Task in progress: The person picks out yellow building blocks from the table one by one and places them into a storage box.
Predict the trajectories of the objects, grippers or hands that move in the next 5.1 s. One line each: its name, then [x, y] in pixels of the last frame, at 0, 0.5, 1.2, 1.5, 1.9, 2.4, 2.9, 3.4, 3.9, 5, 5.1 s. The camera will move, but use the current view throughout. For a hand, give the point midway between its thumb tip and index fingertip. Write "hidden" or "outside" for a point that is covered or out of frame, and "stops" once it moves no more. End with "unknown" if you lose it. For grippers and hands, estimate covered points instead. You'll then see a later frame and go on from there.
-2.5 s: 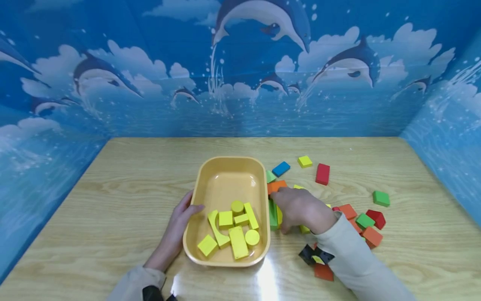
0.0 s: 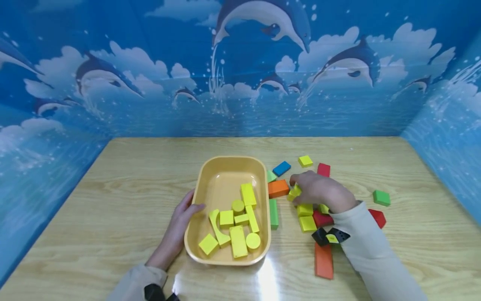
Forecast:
small yellow block: [294, 194] [290, 196] [282, 197] [287, 186] [256, 180] [256, 189] [255, 193] [255, 197] [255, 204] stops
right hand: [290, 194] [288, 191] [279, 191] [279, 184] [252, 181] [254, 186] [253, 187] [254, 190] [248, 189] stops

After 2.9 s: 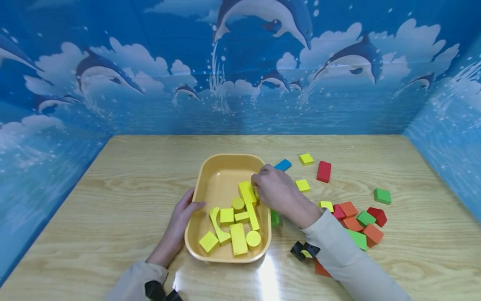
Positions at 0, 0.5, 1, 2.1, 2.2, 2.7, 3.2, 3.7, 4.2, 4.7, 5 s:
small yellow block: [256, 191] [255, 196] [256, 203] stops
yellow cube block: [305, 208] [305, 208] [305, 208] [305, 208] [305, 208] [305, 208] [297, 206] [284, 195] [261, 176] [216, 176] [216, 176]
right hand: [254, 185] [254, 188] [248, 187] [250, 190] [250, 189] [284, 177] [297, 212] [283, 198] [264, 177] [256, 184] [257, 184]

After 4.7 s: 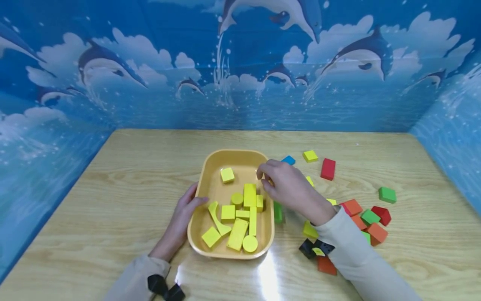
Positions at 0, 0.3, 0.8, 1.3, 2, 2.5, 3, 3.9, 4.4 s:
yellow cube block: [310, 229] [310, 229] [311, 227] [312, 235] [228, 208] [218, 200] [219, 201] [224, 203] [224, 203]
yellow cube block: [331, 202] [331, 202] [331, 202] [331, 202] [331, 202] [331, 202] [331, 202] [318, 195] [312, 191]
right hand: [260, 181] [261, 181] [300, 223] [309, 240] [228, 207] [218, 198] [219, 197] [319, 200] [313, 193]

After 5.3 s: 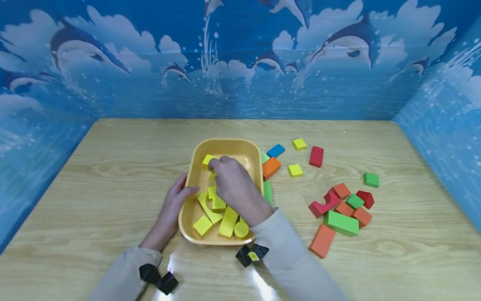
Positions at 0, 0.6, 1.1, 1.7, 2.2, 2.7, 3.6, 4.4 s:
flat yellow square block: [299, 145] [299, 145] [299, 145] [299, 145] [300, 145] [294, 155] [286, 148] [209, 180]
right hand: [214, 175] [219, 180] [250, 159] [291, 146] [291, 152] [291, 158] [280, 147] [209, 180]

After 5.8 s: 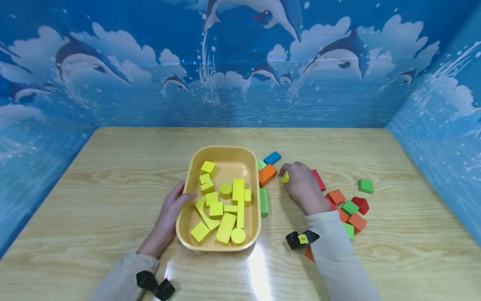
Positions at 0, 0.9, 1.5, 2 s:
flat yellow square block: [286, 177] [229, 172] [227, 176] [227, 178]
right hand: [283, 181] [225, 172] [225, 174] [227, 177]

